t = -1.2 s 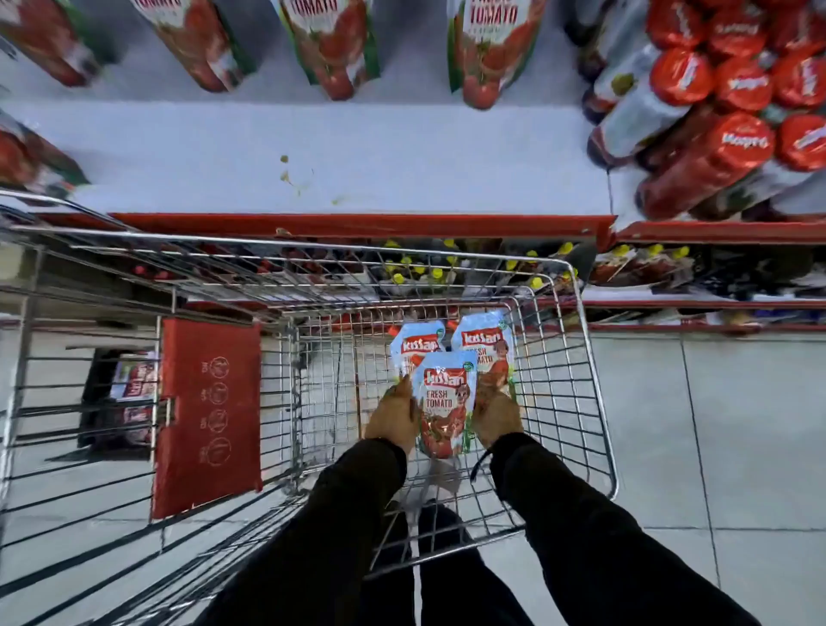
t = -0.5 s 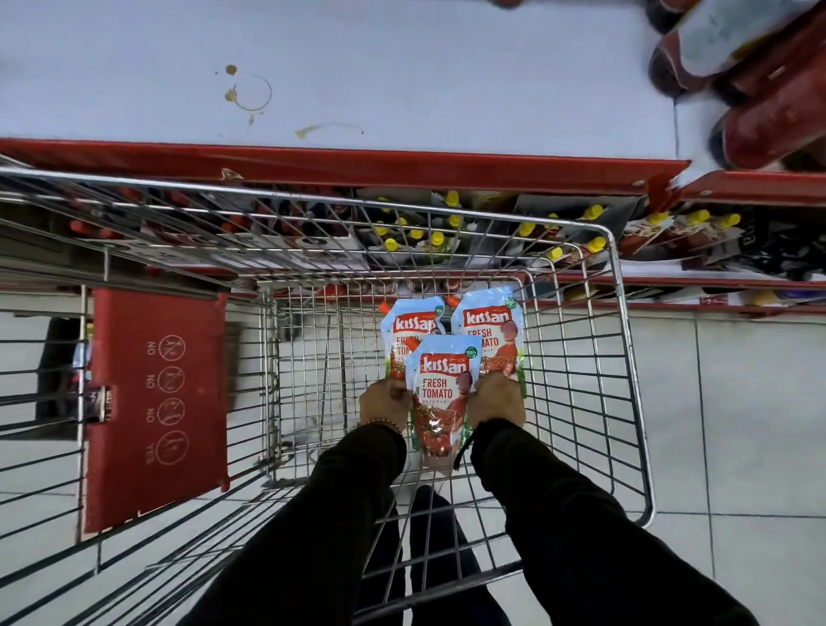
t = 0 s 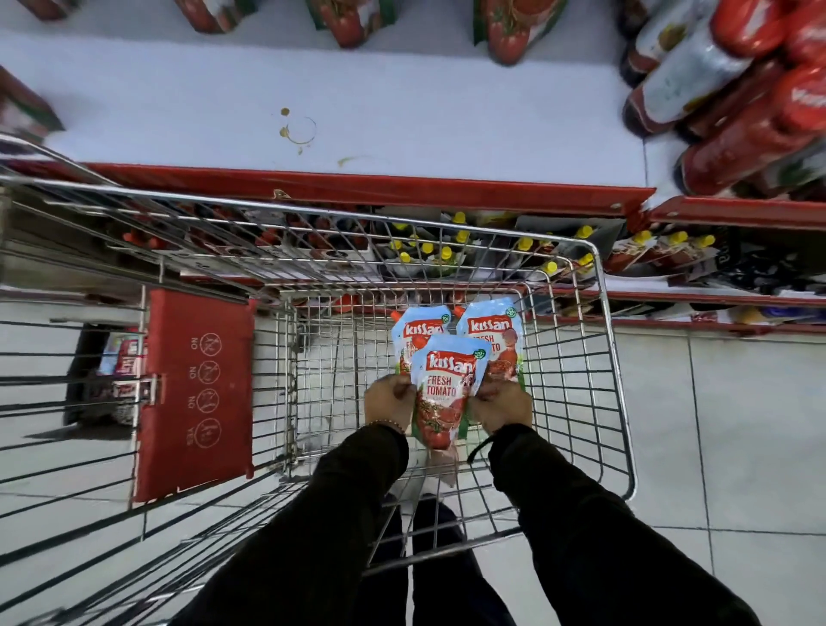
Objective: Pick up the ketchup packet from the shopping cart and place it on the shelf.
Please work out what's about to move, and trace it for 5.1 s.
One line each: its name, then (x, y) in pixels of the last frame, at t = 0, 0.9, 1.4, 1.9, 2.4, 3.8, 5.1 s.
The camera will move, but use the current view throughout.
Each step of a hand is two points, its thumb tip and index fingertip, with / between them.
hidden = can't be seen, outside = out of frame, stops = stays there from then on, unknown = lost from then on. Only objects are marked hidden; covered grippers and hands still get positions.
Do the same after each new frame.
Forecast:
Kissan tomato ketchup pouch: (444, 390) (318, 237) (191, 82) (201, 109) (194, 95) stops
Kissan tomato ketchup pouch: (417, 341) (417, 341) (417, 341) (417, 341) (417, 341) (429, 359) (399, 290)
left hand: (412, 390)/(411, 389) (240, 246)/(245, 231) (94, 74)/(103, 68) (119, 104)/(127, 95) (139, 149)/(117, 122) (403, 374)/(394, 361) (339, 296)/(342, 291)
right hand: (464, 400)/(467, 401) (365, 264)/(378, 248) (239, 94)/(248, 93) (247, 123)/(253, 122) (278, 161)/(286, 150) (455, 369)/(458, 371) (449, 299)/(450, 287)

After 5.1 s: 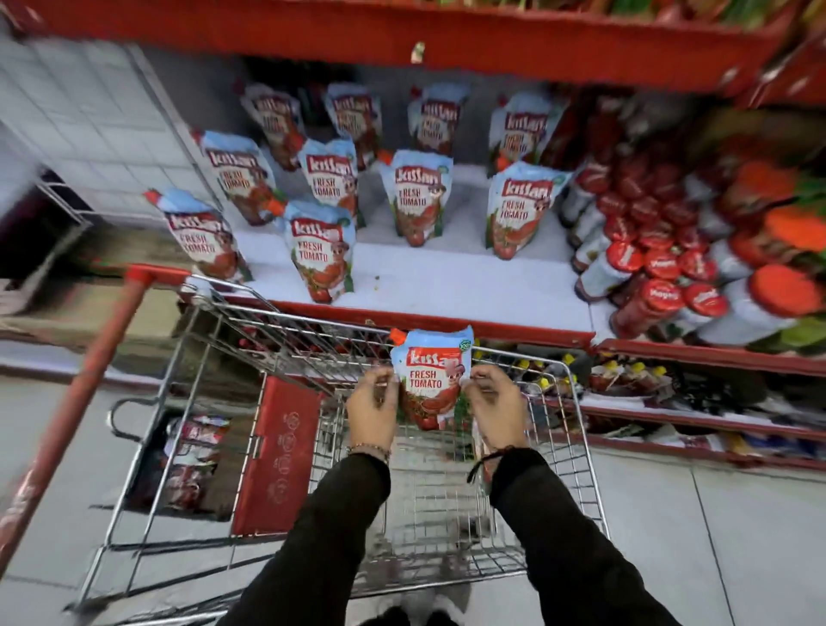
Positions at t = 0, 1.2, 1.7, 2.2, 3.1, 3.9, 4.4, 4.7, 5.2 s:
Kissan tomato ketchup pouch: (431, 377) (413, 270) stops
Kissan tomato ketchup pouch: (496, 442) (496, 442) (496, 442) (496, 442) (498, 441) (479, 442) (495, 387) (528, 323) (530, 281)
left hand: (393, 378)/(394, 375) (371, 264)/(374, 259) (369, 281)/(367, 269) (443, 412)/(441, 402) (476, 450)/(475, 448) (457, 450)/(455, 448) (463, 392)/(459, 387) (487, 326)/(486, 321) (493, 275)/(493, 273)
right hand: (467, 384)/(467, 376) (445, 274)/(446, 268) (456, 293)/(462, 284) (508, 423)/(513, 419) (516, 449)/(521, 450) (508, 445)/(507, 446) (529, 398)/(530, 391) (564, 335)/(567, 329) (561, 291)/(565, 289)

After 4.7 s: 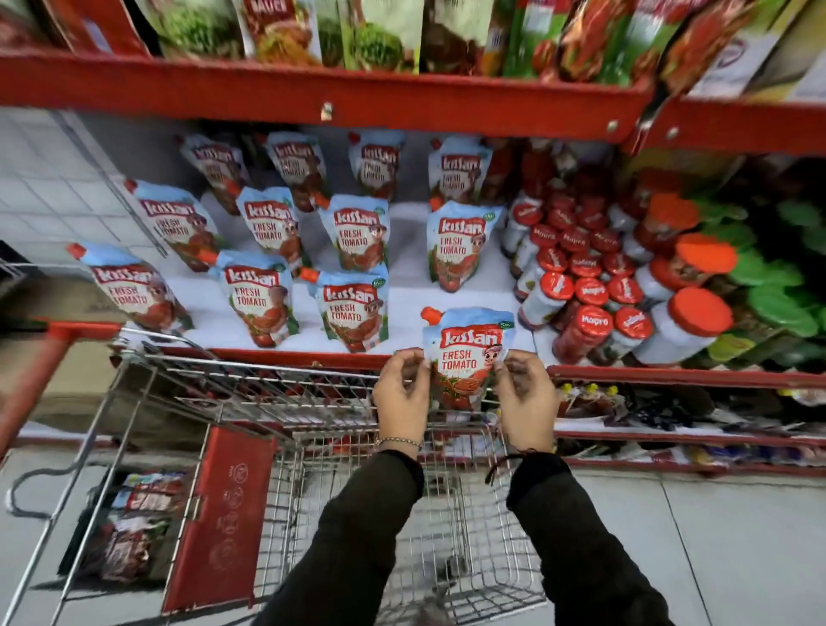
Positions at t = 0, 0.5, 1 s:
Kissan tomato ketchup pouch: (466, 358) (470, 313) (472, 311)
left hand: (425, 364)/(425, 358) (432, 311)/(432, 309) (434, 315)/(429, 300)
right hand: (501, 367)/(503, 362) (499, 323)/(502, 321) (508, 320)/(505, 309)

